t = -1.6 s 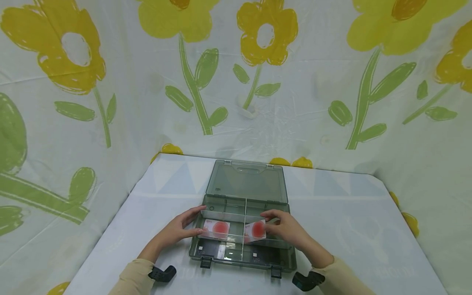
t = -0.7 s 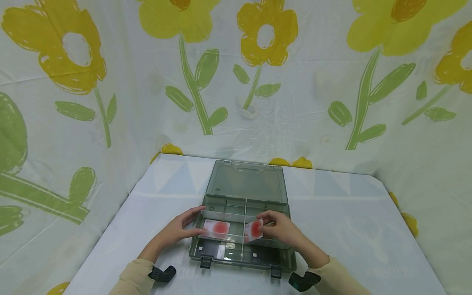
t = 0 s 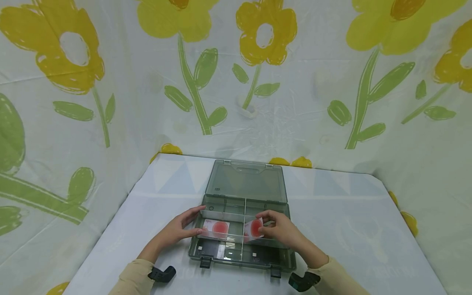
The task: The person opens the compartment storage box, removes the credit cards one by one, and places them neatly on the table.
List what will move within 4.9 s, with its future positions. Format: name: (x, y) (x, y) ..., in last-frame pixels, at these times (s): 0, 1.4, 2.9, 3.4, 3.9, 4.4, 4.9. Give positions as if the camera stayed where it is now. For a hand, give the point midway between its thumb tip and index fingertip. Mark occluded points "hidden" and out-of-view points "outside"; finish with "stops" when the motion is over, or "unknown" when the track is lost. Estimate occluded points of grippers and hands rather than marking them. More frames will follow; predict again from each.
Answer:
white and red credit card: (254, 229) (258, 226) (280, 222) (292, 220) (304, 217) (312, 218) (313, 221)
right hand: (256, 225) (263, 221) (286, 218) (298, 214) (312, 211) (320, 213) (320, 219)

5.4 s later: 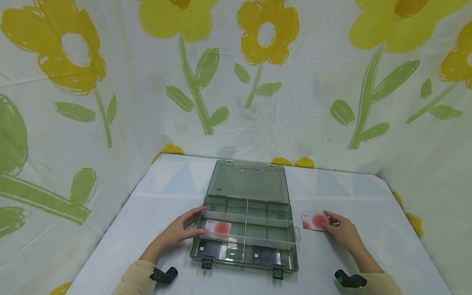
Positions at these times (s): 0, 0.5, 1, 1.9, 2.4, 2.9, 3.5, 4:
right hand: (324, 220) (323, 220) (323, 220) (323, 220) (320, 220) (313, 220) (301, 223) (294, 229)

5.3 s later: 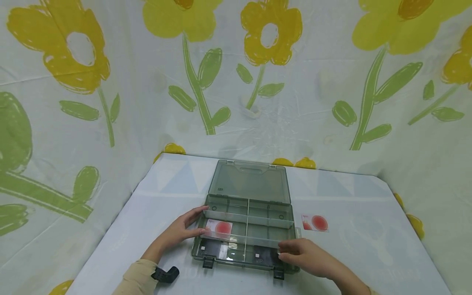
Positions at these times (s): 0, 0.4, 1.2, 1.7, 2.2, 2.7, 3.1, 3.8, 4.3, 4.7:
right hand: (277, 253) (273, 254) (267, 253) (270, 253) (269, 254) (269, 255) (269, 254) stops

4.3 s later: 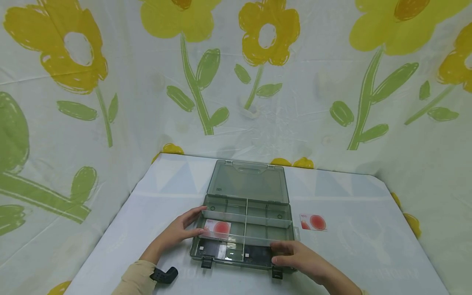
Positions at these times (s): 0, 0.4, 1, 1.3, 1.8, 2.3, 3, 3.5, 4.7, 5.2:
right hand: (271, 254) (271, 252) (271, 246) (270, 243) (263, 240) (258, 242) (254, 245) (255, 244) (263, 244) (266, 243)

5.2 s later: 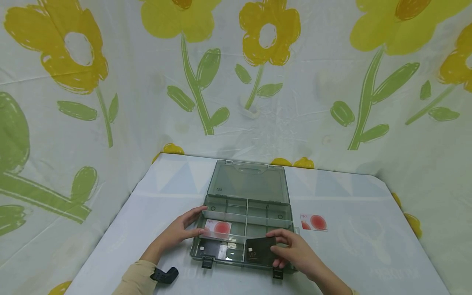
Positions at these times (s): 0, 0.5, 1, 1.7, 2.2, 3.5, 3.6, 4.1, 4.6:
black credit card: (261, 249) (265, 250) (273, 245) (292, 237) (306, 236) (318, 241) stops
right hand: (267, 243) (271, 241) (278, 238) (298, 232) (311, 230) (323, 238) stops

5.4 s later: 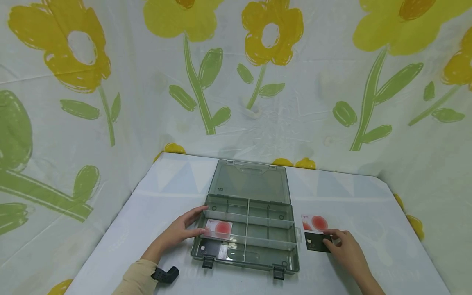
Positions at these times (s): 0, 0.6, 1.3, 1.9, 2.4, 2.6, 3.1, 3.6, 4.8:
right hand: (324, 238) (325, 236) (316, 233) (303, 230) (290, 230) (284, 230) (275, 230) (265, 228) (237, 224)

